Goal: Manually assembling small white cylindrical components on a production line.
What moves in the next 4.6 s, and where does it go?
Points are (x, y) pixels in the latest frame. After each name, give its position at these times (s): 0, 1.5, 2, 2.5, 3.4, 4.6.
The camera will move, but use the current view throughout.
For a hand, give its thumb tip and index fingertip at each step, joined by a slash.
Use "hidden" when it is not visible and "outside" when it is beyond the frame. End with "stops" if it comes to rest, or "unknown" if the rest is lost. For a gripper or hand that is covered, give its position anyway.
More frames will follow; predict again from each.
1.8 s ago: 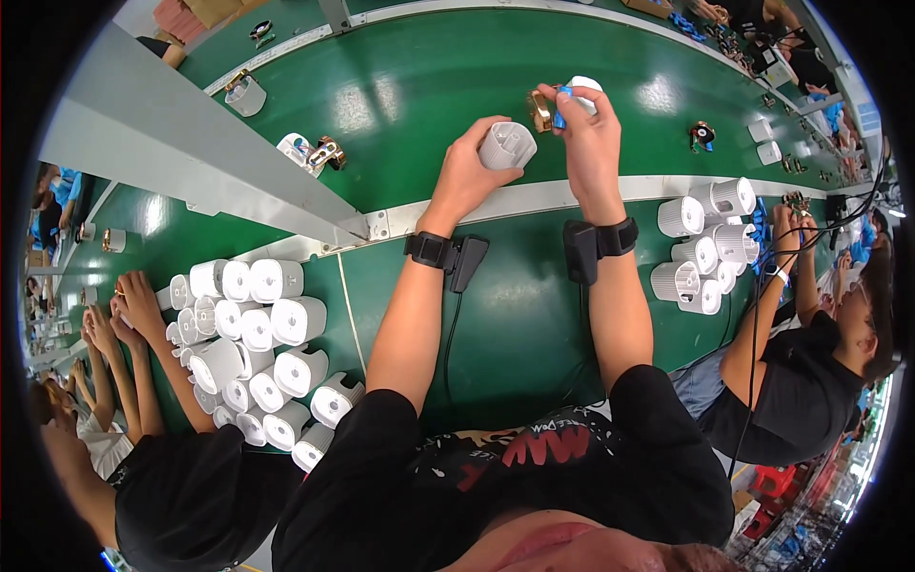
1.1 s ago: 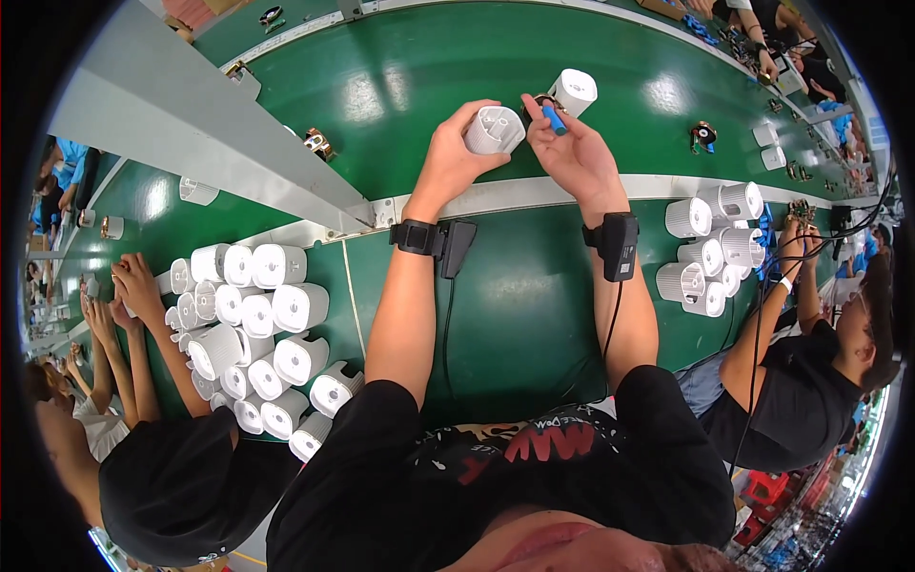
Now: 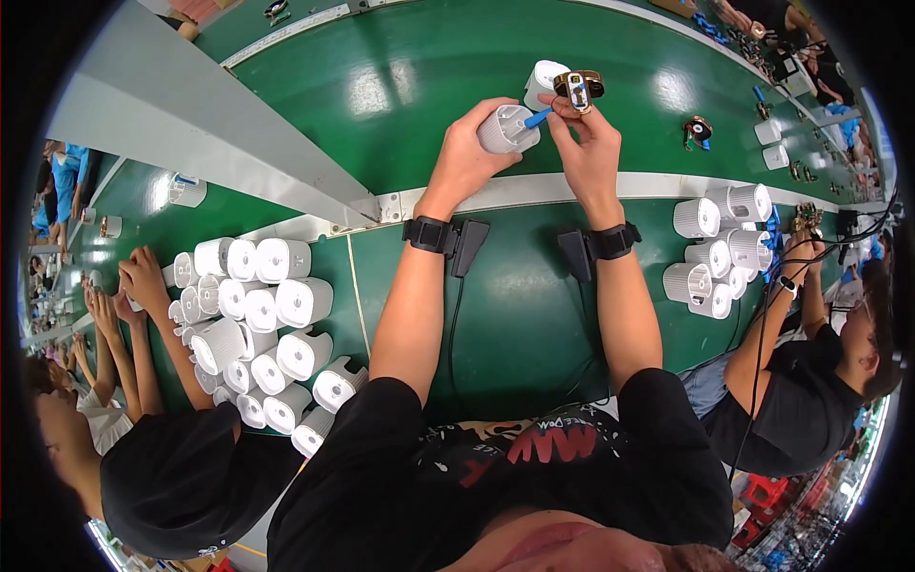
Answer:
white ribbed plastic housing: (508, 130) (507, 129) (503, 132) (355, 125) (321, 142) (321, 142)
gold speaker module with blue battery: (578, 89) (538, 91) (531, 96) (341, 106) (300, 119) (300, 119)
white ribbed plastic housing: (546, 82) (546, 82) (546, 82) (463, 90) (508, 118) (531, 133)
gold speaker module with blue battery: (696, 132) (696, 132) (696, 132) (696, 132) (640, 117) (595, 112)
left hand: (518, 159)/(516, 108) (521, 146)/(509, 91) (510, 146)/(501, 93) (392, 110)/(336, 114) (524, 136)/(498, 100) (536, 156)/(523, 105)
right hand: (550, 115)/(551, 103) (523, 142)/(523, 96) (523, 147)/(520, 100) (467, 112)/(474, 65) (636, 133)/(645, 120) (582, 113)/(569, 106)

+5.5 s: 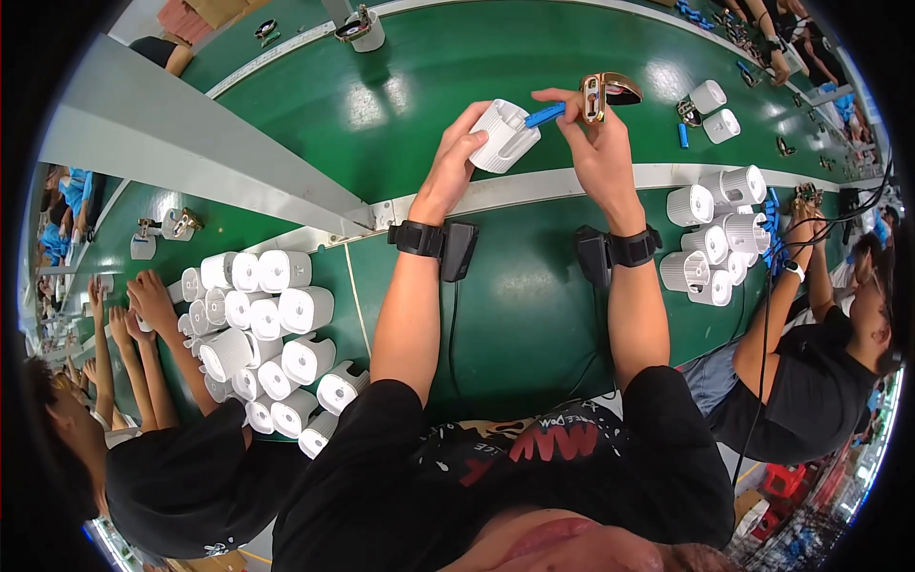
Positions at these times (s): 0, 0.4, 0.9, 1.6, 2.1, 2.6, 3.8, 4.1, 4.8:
white ribbed plastic housing: (503, 136) (506, 134) (509, 131) (508, 129) (506, 130) (543, 144) (363, 127) (361, 126) (314, 145)
gold speaker module with blue battery: (606, 94) (613, 98) (580, 110) (566, 127) (564, 131) (604, 152) (378, 100) (372, 102) (321, 115)
white ribbed plastic housing: (721, 126) (721, 126) (721, 126) (721, 126) (721, 126) (721, 126) (721, 126) (721, 126) (611, 97)
gold speaker module with blue battery: (688, 112) (688, 112) (688, 112) (688, 112) (688, 112) (688, 112) (602, 118) (619, 80) hidden
right hand: (564, 119)/(574, 124) (569, 122)/(579, 129) (548, 126)/(539, 113) (510, 160)/(519, 93) (501, 169)/(516, 99) (537, 141)/(551, 110) (622, 126)/(613, 112) (672, 114)/(663, 95) (625, 100)/(627, 103)

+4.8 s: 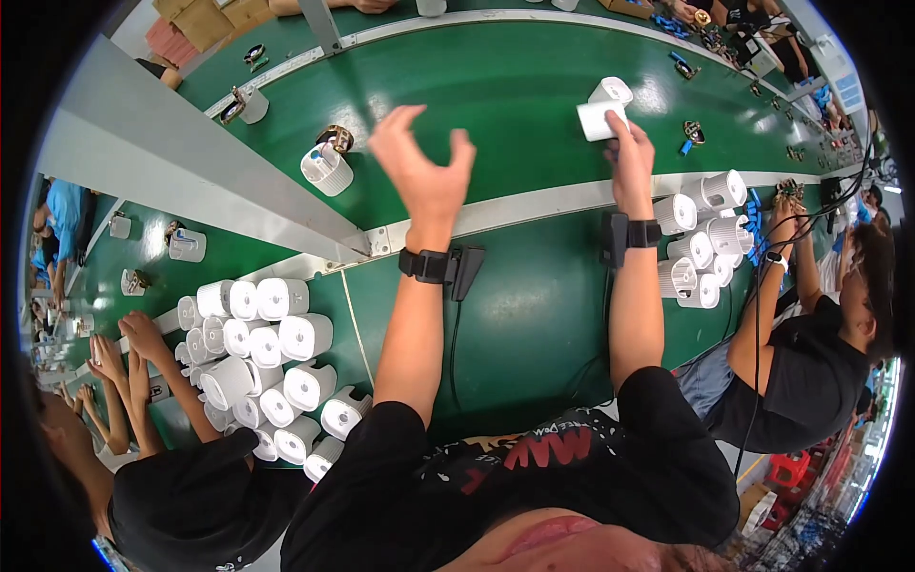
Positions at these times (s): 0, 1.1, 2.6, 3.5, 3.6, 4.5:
white ribbed plastic housing: (600, 120) (483, 142) (499, 147) (508, 136) (514, 140) (388, 143)
gold speaker module with blue battery: hidden (532, 127) (559, 122) (549, 125) (556, 124) (411, 122)
gold speaker module with blue battery: (693, 132) (693, 132) (693, 132) (693, 132) (693, 132) (633, 134)
left hand: (457, 138)/(413, 108) (509, 163)/(456, 123) (504, 164)/(479, 122) (521, 166)/(485, 115) (522, 167)/(487, 112) (413, 152)/(367, 137)
right hand: (609, 117)/(610, 119) (540, 123)/(532, 109) (520, 143)/(530, 127) (478, 158)/(516, 117) (485, 154)/(522, 115) (599, 135)/(615, 133)

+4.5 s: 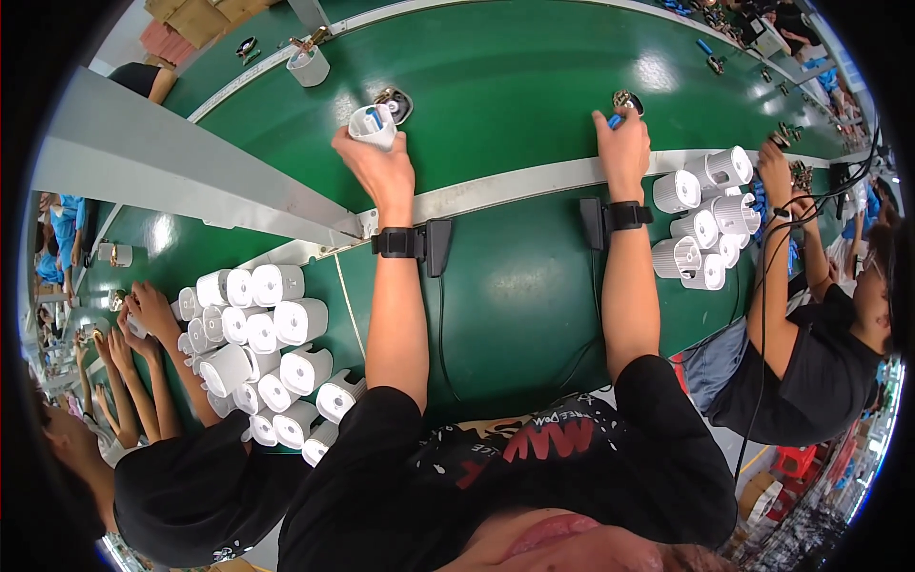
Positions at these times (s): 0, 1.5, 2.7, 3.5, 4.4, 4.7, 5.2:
white ribbed plastic housing: (372, 127) (211, 234) stops
gold speaker module with blue battery: (392, 104) (268, 155) stops
white ribbed plastic housing: (676, 190) (470, 112) (501, 129) (473, 129) (470, 124) (457, 117) (509, 114)
gold speaker module with blue battery: (626, 106) (580, 110) (544, 112) (517, 109) (502, 116) (490, 109) (538, 91)
left hand: (401, 134)/(353, 122) (485, 137)/(457, 93) (509, 158)/(482, 110) (480, 141)/(460, 103) (480, 134)/(458, 101) (474, 127)/(444, 93) (506, 134)/(495, 90)
right hand: (593, 109)/(610, 107) (570, 112)/(568, 102) (551, 119)/(546, 116) (513, 125)/(514, 118) (494, 138)/(493, 123) (466, 159)/(483, 117) (509, 128)/(534, 93)

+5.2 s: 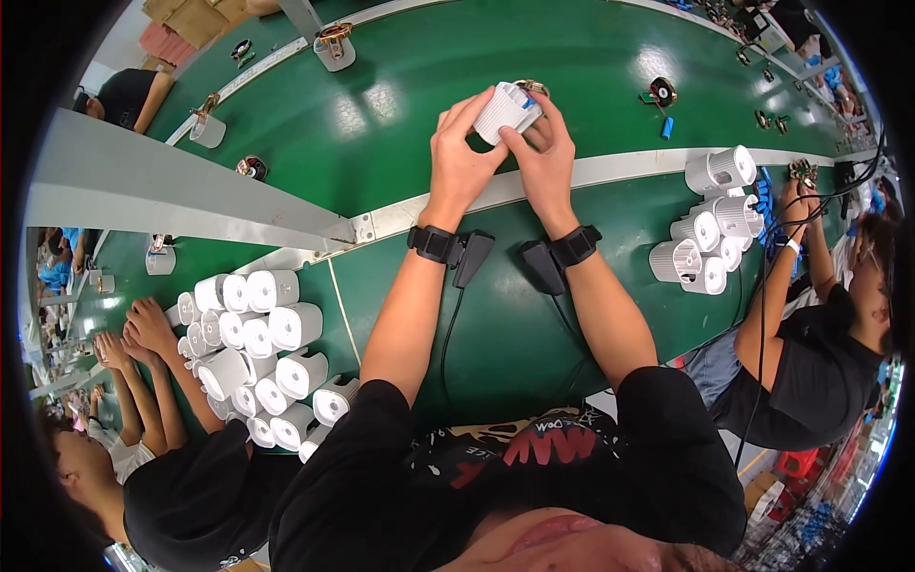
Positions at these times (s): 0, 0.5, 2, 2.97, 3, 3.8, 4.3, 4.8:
white ribbed plastic housing: (505, 114) (503, 119) (366, 137) stops
gold speaker module with blue battery: (532, 92) (532, 99) (355, 109) stops
white ribbed plastic housing: (675, 260) (675, 260) hidden (497, 139) stops
gold speaker module with blue battery: (662, 93) (662, 93) (603, 116) (590, 91) (587, 89) (552, 88) (526, 96) (516, 91)
left hand: (503, 135)/(491, 89) (508, 141)/(490, 98) (668, 274)/(686, 238) (509, 167)/(496, 116) (510, 168)/(498, 116) (514, 168)/(504, 112) (514, 166)/(503, 112) (511, 159)/(494, 105)
right hand: (506, 129)/(532, 92) (506, 132)/(523, 102) (563, 127)/(575, 127) (544, 103)/(538, 89) (542, 105)/(536, 91) (532, 113)/(541, 100) (520, 123)/(524, 116) (519, 116)/(516, 109)

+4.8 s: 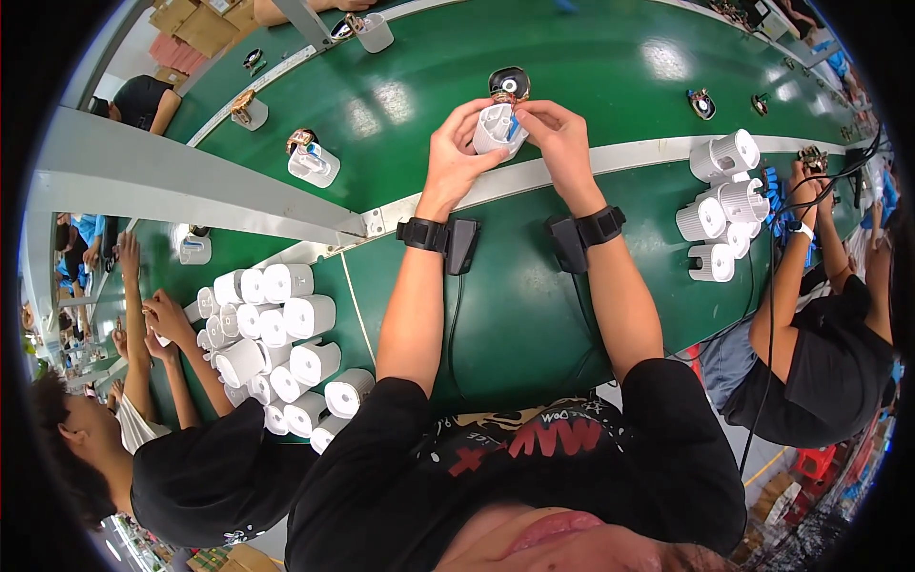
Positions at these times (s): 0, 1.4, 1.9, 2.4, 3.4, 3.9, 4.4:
white ribbed plastic housing: (499, 130) (426, 116) (403, 119) (318, 174) stops
gold speaker module with blue battery: (508, 87) (398, 89) (390, 95) (308, 147) stops
gold speaker module with blue battery: (701, 103) (680, 105) (667, 100) (505, 105) (473, 138) (526, 117) (513, 127)
left hand: (511, 153)/(493, 102) (450, 124)/(407, 104) (428, 116)/(367, 116) (527, 133)/(509, 106) (516, 139)/(508, 154) (334, 396)/(289, 385) (349, 438)/(312, 446)
right hand: (517, 111)/(515, 106) (651, 109)/(664, 106) (652, 100)/(683, 97) (529, 111)/(523, 92) (520, 112)/(504, 111) (550, 92)/(535, 84) (545, 93)/(534, 90)

